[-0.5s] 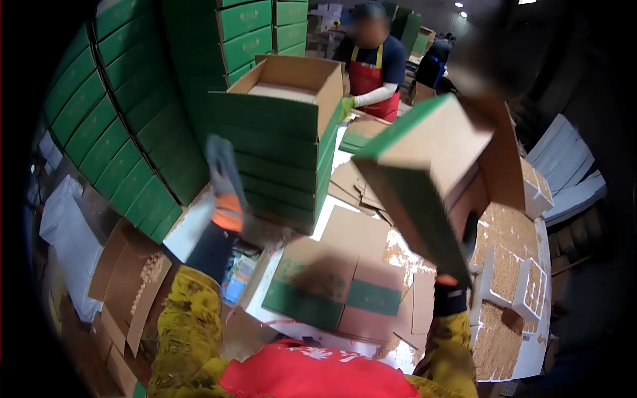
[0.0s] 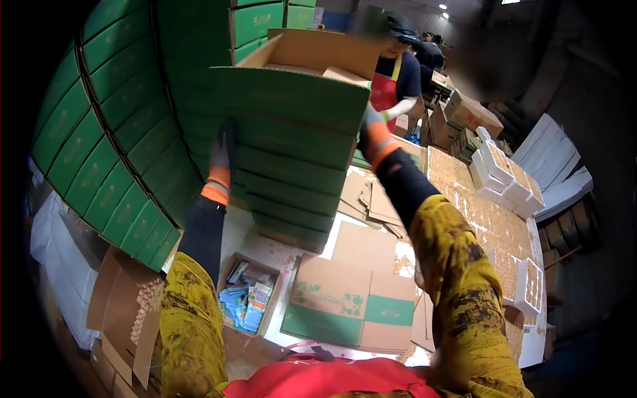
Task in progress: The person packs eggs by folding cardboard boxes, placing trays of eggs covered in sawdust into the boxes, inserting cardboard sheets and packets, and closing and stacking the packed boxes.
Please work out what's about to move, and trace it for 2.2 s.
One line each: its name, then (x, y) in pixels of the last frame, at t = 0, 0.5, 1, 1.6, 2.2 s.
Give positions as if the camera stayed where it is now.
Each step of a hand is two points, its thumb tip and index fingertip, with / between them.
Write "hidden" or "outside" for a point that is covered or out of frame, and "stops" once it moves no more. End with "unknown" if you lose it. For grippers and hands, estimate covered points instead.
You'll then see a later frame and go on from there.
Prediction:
packed green cardboard box: (297, 88) (307, 83) (318, 79) stops
left hand: (224, 135)/(225, 125) (337, 282)/(323, 257) (322, 341)/(294, 327) (365, 352)/(363, 345) (392, 310)/(381, 305)
right hand: (366, 96)/(350, 100) (410, 280)/(419, 276) (425, 345)/(426, 335) (445, 348)/(468, 321) (463, 371)/(467, 360)

